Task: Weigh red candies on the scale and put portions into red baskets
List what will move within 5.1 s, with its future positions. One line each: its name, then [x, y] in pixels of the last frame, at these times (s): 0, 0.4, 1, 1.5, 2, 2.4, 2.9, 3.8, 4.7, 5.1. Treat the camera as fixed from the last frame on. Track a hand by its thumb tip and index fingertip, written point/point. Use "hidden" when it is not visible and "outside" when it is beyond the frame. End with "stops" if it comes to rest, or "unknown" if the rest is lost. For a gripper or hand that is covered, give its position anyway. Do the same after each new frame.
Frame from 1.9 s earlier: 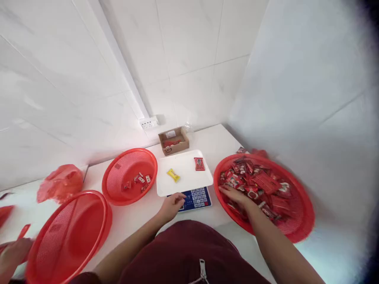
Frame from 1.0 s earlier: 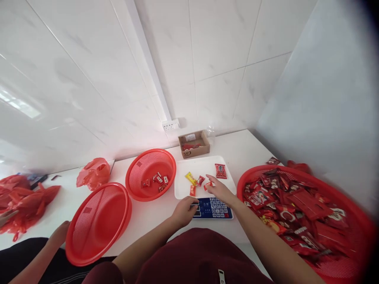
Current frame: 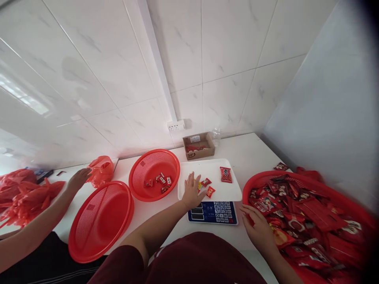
yellow wrapped candy: [200, 185] [196, 178] stops
dark red wrapped candy: hidden hidden hidden hidden hidden hidden hidden hidden [263, 199] [207, 191]
left hand: [205, 191]/[201, 176] [211, 192]/[210, 180] [199, 213]/[198, 199] [201, 215]/[201, 202] [201, 215]/[202, 205] [202, 214]/[203, 205] [199, 210]/[201, 203] [200, 210]/[204, 206] [199, 214]/[203, 209] [200, 214]/[203, 202]
right hand: [244, 214]/[238, 208] [245, 214]/[239, 210] [252, 209]/[246, 203] unknown

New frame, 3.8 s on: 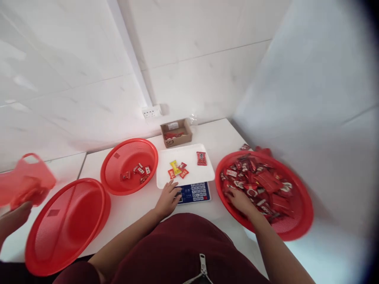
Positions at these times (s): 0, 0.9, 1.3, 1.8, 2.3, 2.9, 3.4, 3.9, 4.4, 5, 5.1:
red and cream snack packet: hidden hidden hidden hidden [230, 187] [195, 201] [180, 172] [177, 168] stops
dark red wrapped candy: hidden [231, 176] [185, 177] [182, 178] [177, 177] stops
left hand: [179, 195]/[182, 191] [178, 199]/[182, 194] [179, 199]/[181, 187] [185, 194]/[187, 181] [179, 196]/[180, 188] [194, 198]/[193, 195] [173, 169]/[168, 163] [173, 215]/[173, 215] unknown
right hand: [229, 193]/[224, 194] [228, 178]/[229, 179] [196, 176]/[196, 173] [233, 202]/[232, 192] [230, 187]/[228, 182] [194, 200]/[191, 188] [210, 189]/[208, 182] [218, 198]/[223, 188] stops

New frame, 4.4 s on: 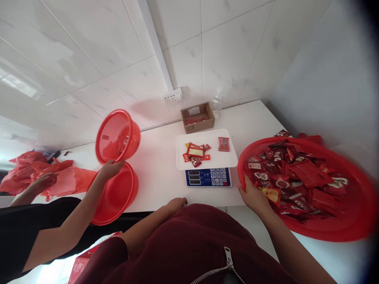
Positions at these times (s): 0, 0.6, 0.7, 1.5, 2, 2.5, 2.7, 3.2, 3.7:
yellow wrapped candy: [188, 146] [188, 146] [188, 146] [188, 146] [188, 146] [188, 146] [188, 146] [188, 146] [200, 143]
red and cream snack packet: [196, 151] [196, 151] [196, 151] [196, 151] [199, 149] [200, 146] [190, 138] [164, 154] [164, 154]
red plastic basket: [113, 193] [107, 191] [108, 190] [151, 154] stops
dark red wrapped candy: [196, 162] [196, 162] [196, 162] [196, 162] [196, 162] [196, 162] [196, 162] [189, 155] hidden

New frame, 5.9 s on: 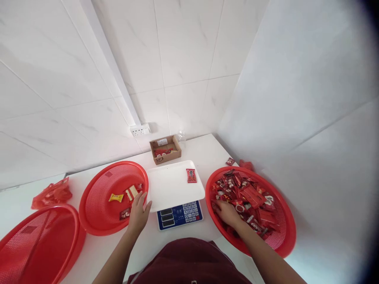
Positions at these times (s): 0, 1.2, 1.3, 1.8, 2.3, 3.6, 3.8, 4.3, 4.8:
red snack packet with black lettering: [191, 175] [186, 185] [180, 189] [169, 210] [167, 213] [169, 215] [168, 216] [174, 224] [146, 224]
handful of red candies: hidden hidden hidden hidden hidden [235, 202] [236, 203] [187, 224] [185, 199]
red candy packet with white emblem: hidden hidden hidden hidden hidden hidden hidden [136, 227] [107, 230]
left hand: [149, 201]/[148, 194] [185, 186]/[188, 176] [180, 191]/[180, 177] [173, 209]/[165, 193] [170, 210]/[159, 196] [172, 209]/[168, 205] [172, 211]/[168, 202] [174, 210]/[181, 211] [145, 208]/[147, 211]
right hand: [217, 205]/[212, 199] [221, 208]/[217, 200] [219, 204]/[217, 192] [219, 202]/[214, 194] [225, 193]/[226, 194] [229, 191]/[229, 187] [230, 192]/[231, 187] [178, 217]/[177, 215] [179, 188]/[178, 188]

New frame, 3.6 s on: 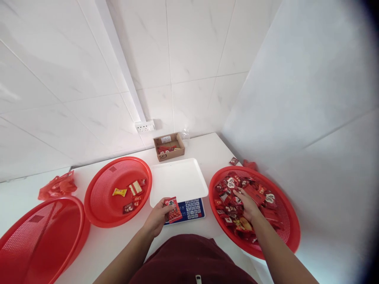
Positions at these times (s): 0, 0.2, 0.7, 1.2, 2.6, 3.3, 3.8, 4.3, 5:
red snack packet with black lettering: [173, 210] [171, 211] [173, 221] [144, 221] [152, 198] [145, 213] [140, 204] stops
handful of red candies: [238, 200] [239, 201] [191, 219] [188, 196] [199, 216] [188, 204] [188, 211] [185, 216] [193, 221]
red candy packet with white emblem: hidden hidden [145, 219] [113, 222] [131, 208] stops
small red wrapped candy: hidden hidden hidden hidden hidden hidden hidden [159, 218] [147, 188]
left hand: [176, 205]/[172, 201] [175, 207]/[171, 197] [179, 205]/[184, 206] [149, 202]/[151, 205] [164, 196]/[164, 188] [163, 203]/[161, 191] [176, 205]/[177, 198] [177, 212]/[171, 210] [159, 185]/[159, 180]
right hand: [233, 189]/[232, 185] [233, 190]/[234, 186] [182, 212]/[180, 210] [182, 184]/[182, 184] [191, 204]/[190, 201] [182, 193]/[180, 190] [182, 197]/[181, 196] [176, 200]/[176, 198] [184, 205]/[184, 203]

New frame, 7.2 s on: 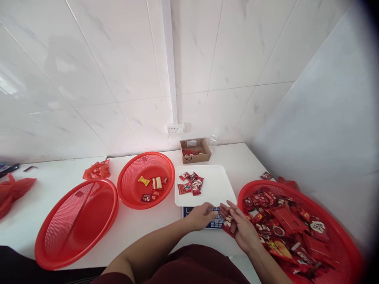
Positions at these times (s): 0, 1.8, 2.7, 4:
left hand: [218, 211]/[217, 209] [209, 222]/[205, 222] [219, 227]/[216, 227] [202, 189]/[197, 172]
right hand: [225, 207]/[226, 202] [245, 218]/[242, 216] [248, 213]/[245, 200] [235, 209]/[238, 202]

